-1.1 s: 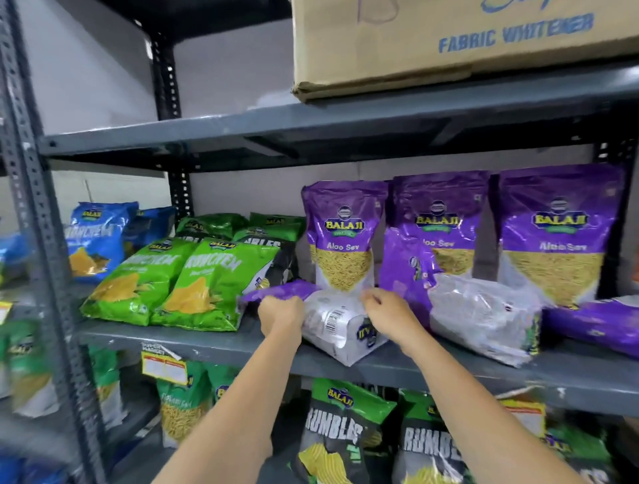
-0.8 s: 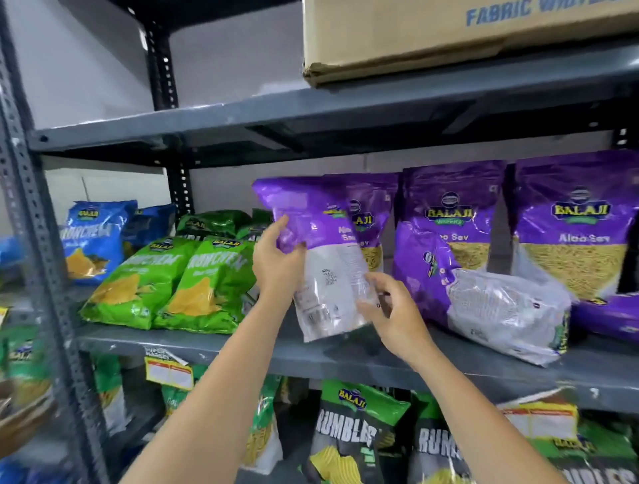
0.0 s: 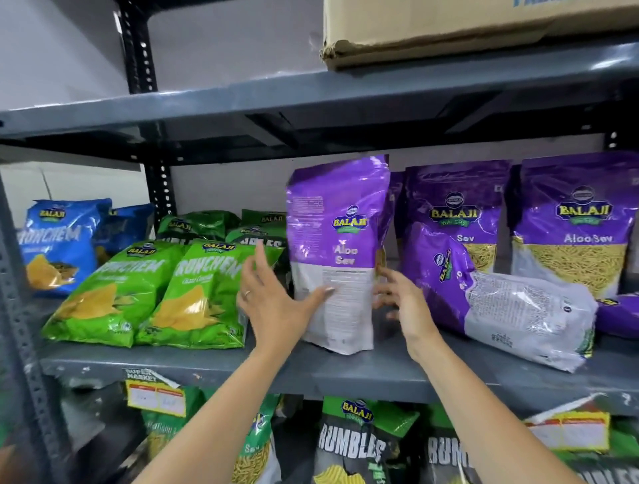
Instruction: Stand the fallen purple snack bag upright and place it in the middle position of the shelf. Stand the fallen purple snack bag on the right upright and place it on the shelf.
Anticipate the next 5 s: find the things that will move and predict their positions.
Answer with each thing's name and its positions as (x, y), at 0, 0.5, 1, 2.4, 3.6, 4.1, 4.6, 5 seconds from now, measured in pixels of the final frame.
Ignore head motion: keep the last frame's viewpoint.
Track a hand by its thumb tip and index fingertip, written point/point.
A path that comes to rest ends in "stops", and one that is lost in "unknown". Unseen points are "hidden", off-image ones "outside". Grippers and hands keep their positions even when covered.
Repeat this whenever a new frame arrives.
purple Aloo Sev snack bag: (337, 254) (326, 253) (323, 251) (313, 255) stops
purple Aloo Sev snack bag: (497, 301) (497, 301) (497, 301) (491, 240) (461, 251) (461, 241) (456, 246) (456, 246)
purple Aloo Sev snack bag: (621, 315) (621, 315) (621, 315) (621, 315) (621, 315) (621, 315) (621, 315) outside
left hand: (332, 284)/(263, 242) (312, 289)/(313, 283) (296, 282)/(304, 277) (483, 279)/(453, 251) (457, 277)/(420, 253) (432, 273)/(429, 256) (539, 324)/(550, 327) (629, 306)/(621, 292)
right hand: (384, 286)/(369, 269) (347, 286)/(365, 249) (341, 292)/(351, 271) (551, 193)/(537, 224) (513, 269)/(522, 255) (495, 280)/(490, 273) outside/(626, 281) outside

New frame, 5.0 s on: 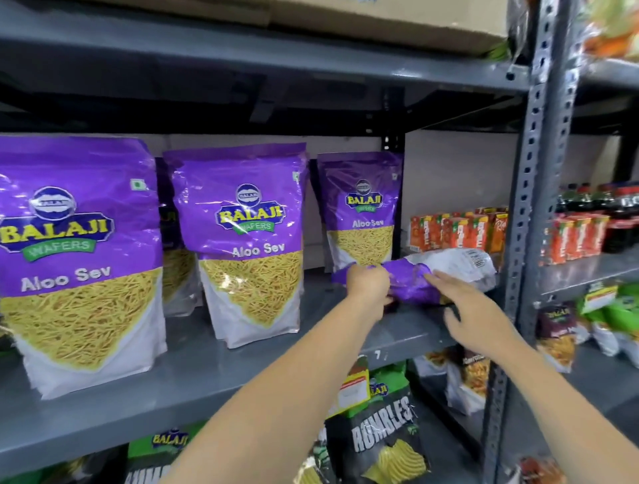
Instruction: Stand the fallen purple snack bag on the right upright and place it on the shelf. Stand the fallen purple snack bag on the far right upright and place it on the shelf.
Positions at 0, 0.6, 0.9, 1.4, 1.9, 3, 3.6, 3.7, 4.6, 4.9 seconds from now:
purple Aloo Sev snack bag: (246, 244) (246, 244) (246, 244) (246, 244) (246, 244) (246, 244) (246, 244) (246, 244) (298, 234) (296, 234)
purple Aloo Sev snack bag: (424, 276) (393, 226) (390, 226) (390, 224) (395, 227) (401, 223) stops
left hand: (383, 277)/(380, 266) (381, 154)/(365, 157) (374, 208)/(374, 220) (395, 230)/(355, 215) (375, 224)/(381, 247) (387, 276)/(378, 252) (293, 250)/(280, 243) (240, 258)/(217, 253) (296, 272)/(270, 247) (234, 275)/(237, 254)
right hand: (450, 314)/(426, 279) (432, 262)/(428, 239) (417, 269)/(413, 253) (417, 272)/(416, 258) (423, 274)/(418, 268) (421, 277)/(425, 254) (449, 259)/(457, 242) (376, 263)/(385, 240) (313, 283)/(319, 257) (332, 253)/(351, 233)

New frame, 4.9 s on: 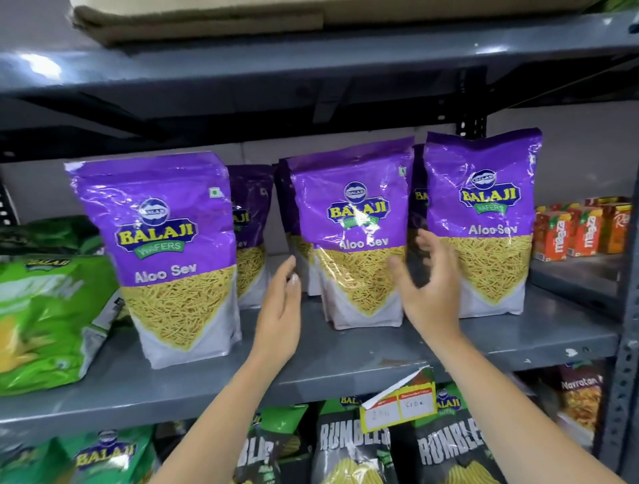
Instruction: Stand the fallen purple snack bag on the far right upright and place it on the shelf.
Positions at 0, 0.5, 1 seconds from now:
purple Aloo Sev snack bag: (168, 259) (171, 257) (207, 250)
left hand: (294, 275)/(297, 254) (144, 304)/(131, 283) (182, 293)/(182, 274)
right hand: (391, 255)/(414, 233) (185, 307)/(241, 263) (220, 313)/(246, 287)

